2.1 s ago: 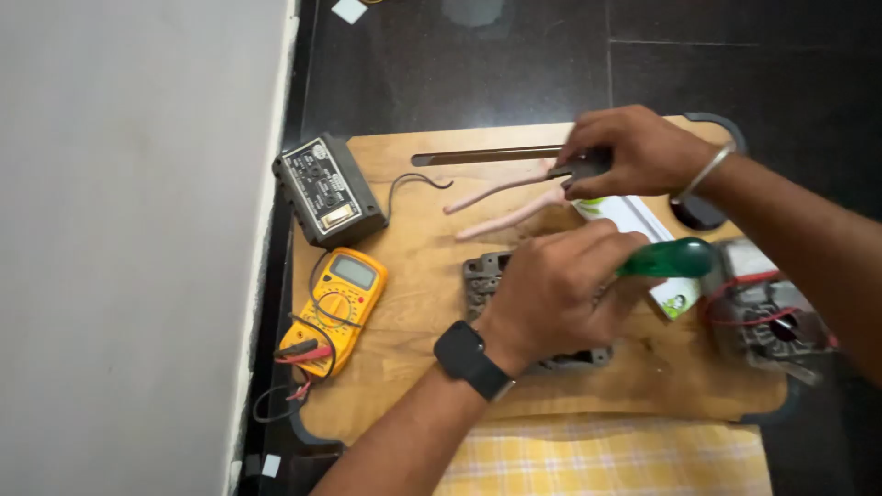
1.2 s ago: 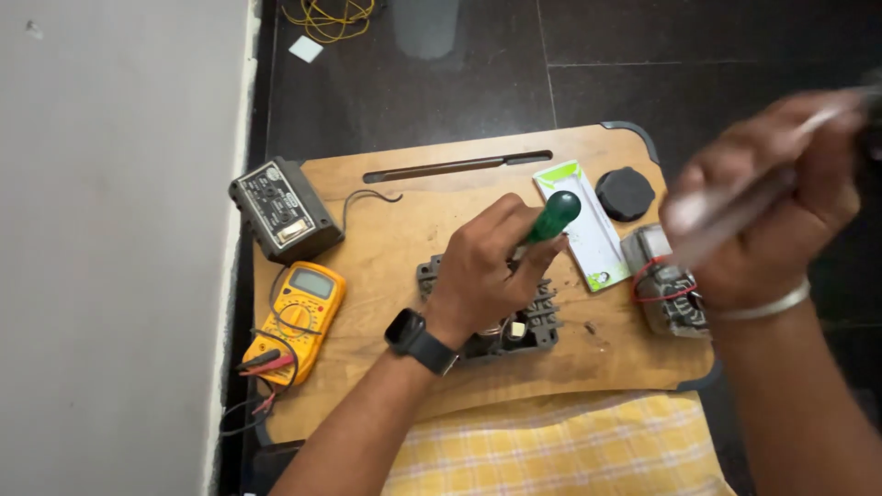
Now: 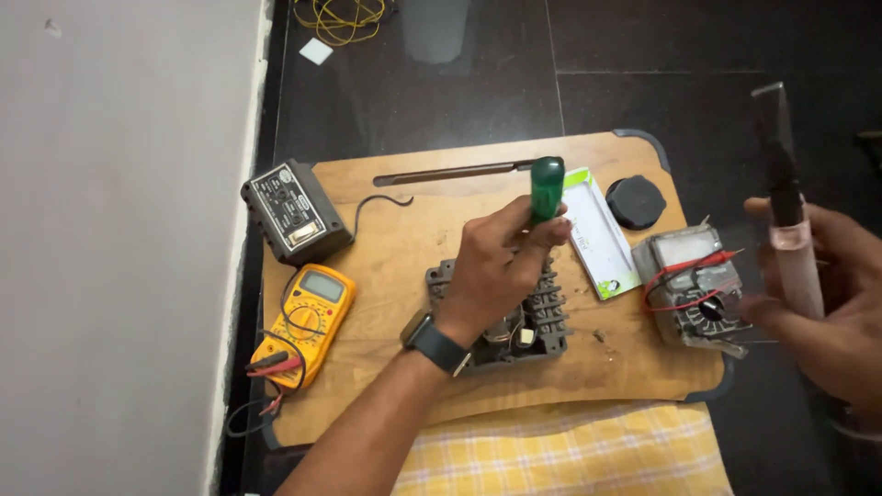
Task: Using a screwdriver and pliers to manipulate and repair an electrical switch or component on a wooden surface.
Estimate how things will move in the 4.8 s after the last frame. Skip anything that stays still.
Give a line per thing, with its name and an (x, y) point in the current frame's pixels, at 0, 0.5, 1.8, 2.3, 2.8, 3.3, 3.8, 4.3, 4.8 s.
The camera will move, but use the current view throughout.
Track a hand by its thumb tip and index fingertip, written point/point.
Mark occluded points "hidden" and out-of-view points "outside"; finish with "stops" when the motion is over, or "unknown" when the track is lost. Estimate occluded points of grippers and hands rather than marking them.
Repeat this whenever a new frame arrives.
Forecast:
green-handled screwdriver: (542, 215) (552, 224) (552, 222) (561, 234) (574, 247) (574, 239) (583, 237) stops
pliers with pale pink handles: (788, 220) (761, 249) (844, 249) (779, 257) (758, 264) (758, 274) (685, 287) (832, 259) (809, 270)
left hand: (566, 226)/(564, 212) (577, 236)/(571, 214) (580, 238)/(573, 205) (584, 252)/(578, 227) (559, 263)/(598, 234) (554, 254)/(587, 226) (551, 259)/(592, 216) (564, 254)/(592, 221) (559, 255)/(599, 227)
right hand: (740, 303)/(762, 215) (721, 319)/(739, 240) (822, 320)/(836, 247) (742, 322)/(762, 227) (730, 329)/(738, 237) (757, 329)/(771, 231) (733, 351)/(720, 251) (783, 331)/(791, 236) (776, 340)/(800, 248)

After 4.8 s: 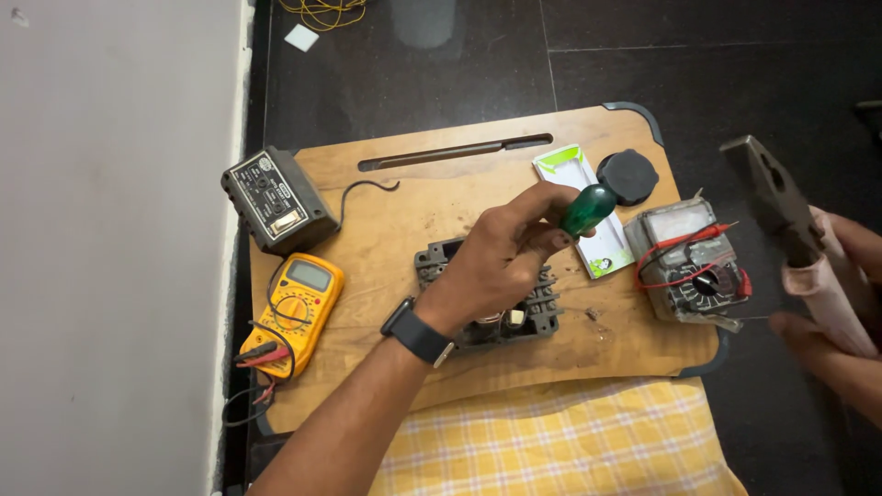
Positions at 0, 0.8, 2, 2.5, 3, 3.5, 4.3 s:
green-handled screwdriver: (573, 226) (573, 223) (570, 232) (573, 237) (572, 253) stops
pliers with pale pink handles: (806, 251) (779, 249) (721, 252) (726, 249) (719, 254) (704, 255) (690, 256)
left hand: (548, 242)/(589, 212) (584, 244)/(578, 206) (592, 253)/(580, 213) (583, 265)/(585, 219) (584, 278)/(584, 231) (595, 276)/(592, 234) (578, 276)/(588, 241)
right hand: (773, 323)/(796, 229) (756, 319)/(774, 221) (770, 320)/(761, 217) (729, 311)/(750, 213) (741, 310)/(754, 218) (726, 306)/(742, 218) (718, 312)/(734, 213)

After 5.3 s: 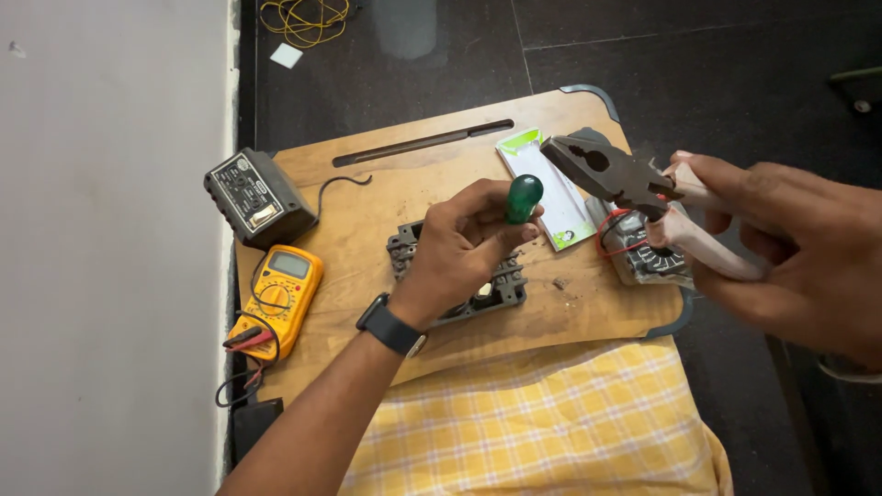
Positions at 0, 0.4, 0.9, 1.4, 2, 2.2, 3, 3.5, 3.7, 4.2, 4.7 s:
green-handled screwdriver: (517, 216) (531, 220) (533, 217) (517, 219) (519, 229) (511, 237) (525, 227) (528, 226) (531, 220) (542, 225) (538, 230)
pliers with pale pink handles: (657, 201) (660, 195) (662, 201) (654, 214) (647, 227) (645, 232) (682, 223) (651, 231) (647, 230) (672, 216) (701, 219)
left hand: (532, 234)/(535, 199) (543, 242)/(544, 207) (547, 237)/(544, 205) (531, 244)/(531, 207) (527, 252)/(539, 222) (502, 259)/(532, 233) (535, 252)/(548, 226) (529, 248)/(550, 218) (532, 242)/(555, 210) (542, 250)/(562, 214) (543, 253)/(556, 216)
right hand: (683, 262)/(680, 156) (694, 251)/(691, 153) (676, 256)/(682, 161) (682, 278)/(680, 175) (670, 285)/(670, 183) (678, 289)/(670, 183) (703, 274)/(704, 174) (683, 290)/(670, 192) (680, 284)/(676, 189) (680, 267)/(686, 173) (713, 266)/(714, 175)

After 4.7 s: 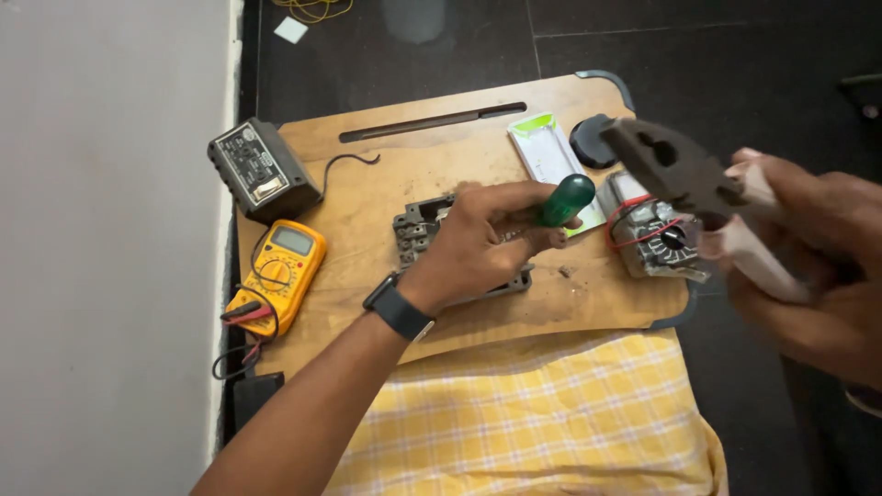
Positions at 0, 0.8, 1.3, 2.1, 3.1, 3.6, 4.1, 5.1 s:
green-handled screwdriver: (554, 215) (550, 224) (556, 224) (546, 213) (553, 214) (533, 200) (538, 209) (517, 219)
pliers with pale pink handles: (722, 209) (692, 237) (681, 229) (691, 221) (683, 228) (696, 220) (671, 199) (693, 203)
left hand: (558, 239)/(574, 201) (567, 255)/(566, 212) (569, 256)/(570, 212) (563, 240)/(564, 206) (567, 241)/(571, 211) (552, 222)/(549, 200) (555, 235)/(555, 202) (545, 242)/(526, 192)
right hand: (730, 258)/(739, 164) (698, 297)/(712, 192) (697, 290)/(705, 185) (714, 273)/(719, 182) (702, 287)/(708, 184) (715, 273)/(726, 183) (703, 257)/(677, 179) (716, 263)/(720, 172)

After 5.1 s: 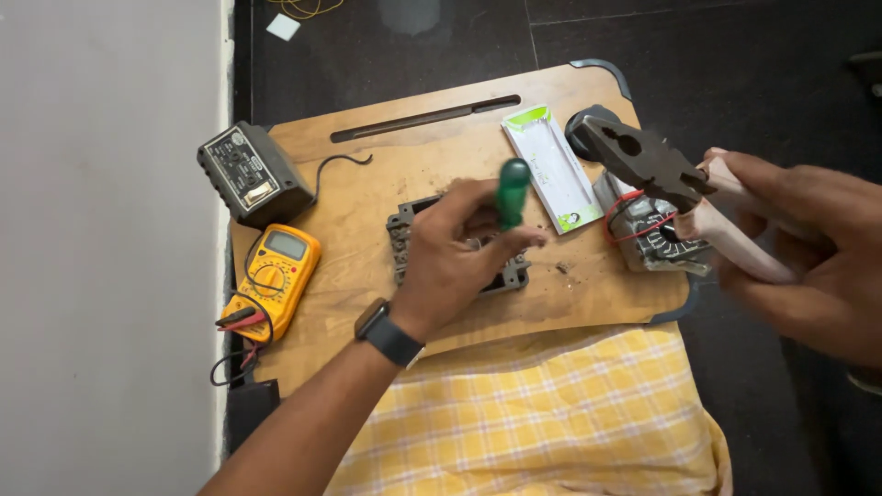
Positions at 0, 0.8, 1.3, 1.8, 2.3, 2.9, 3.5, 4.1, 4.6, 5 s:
green-handled screwdriver: (510, 218) (512, 241) (416, 193) (325, 194) (327, 193) (360, 196) (359, 200) (360, 196) (377, 194) (379, 192)
pliers with pale pink handles: (693, 197) (673, 196) (693, 181) (594, 233) (575, 241) (553, 208) (437, 162) (554, 184) (554, 189) (518, 92)
left hand: (539, 241)/(519, 189) (552, 240)/(514, 216) (454, 198)/(428, 191) (352, 196)/(336, 184) (353, 193)/(337, 180) (391, 198)/(361, 177) (388, 198)/(357, 177) (393, 196)/(364, 182) (394, 205)/(391, 175) (394, 204)/(392, 181)
right hand: (717, 259)/(721, 164) (691, 264)/(676, 171) (693, 236)/(699, 139) (604, 292)/(605, 211) (589, 299)/(588, 218) (567, 256)/(561, 167) (499, 205)/(459, 115) (573, 243)/(574, 157) (577, 254)/(567, 159) (495, 182)/(469, 65)

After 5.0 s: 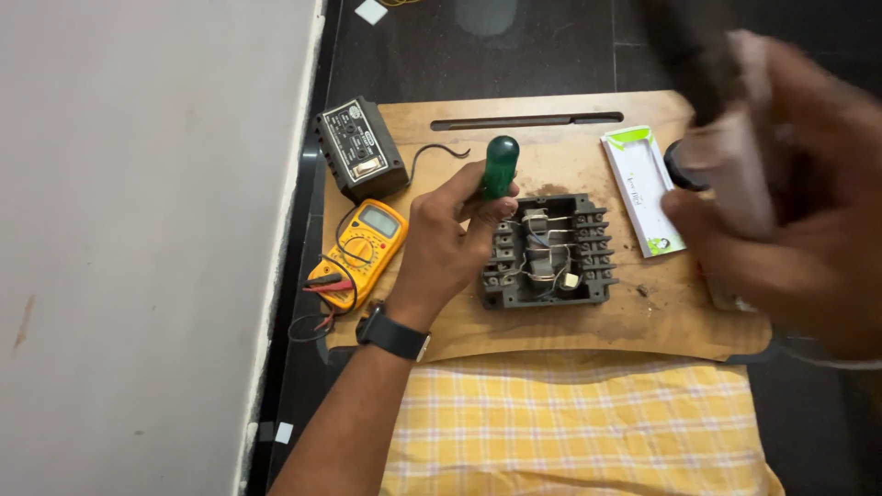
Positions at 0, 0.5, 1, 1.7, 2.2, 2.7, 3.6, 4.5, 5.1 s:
green-handled screwdriver: (496, 190) (491, 195) (494, 202) (508, 218) (507, 218) (492, 213) (508, 234) (509, 224) (444, 201)
pliers with pale pink handles: (717, 117) (620, 149) (674, 202) (667, 203) (591, 214) (677, 200) (666, 221) (660, 204) (655, 247)
left hand: (508, 204)/(511, 182) (506, 206)/(504, 186) (503, 214)/(511, 191) (507, 239)/(534, 212) (508, 236)/(529, 201) (505, 229)/(520, 200) (517, 248)/(521, 213) (514, 238)/(529, 210) (453, 180)/(442, 165)
right hand: (662, 199)/(669, 84) (656, 215)/(660, 122) (687, 266)/(705, 178) (679, 270)/(696, 174) (645, 270)/(631, 176) (686, 262)/(709, 153) (668, 280)/(694, 180) (678, 275)/(681, 173) (660, 307)/(694, 256)

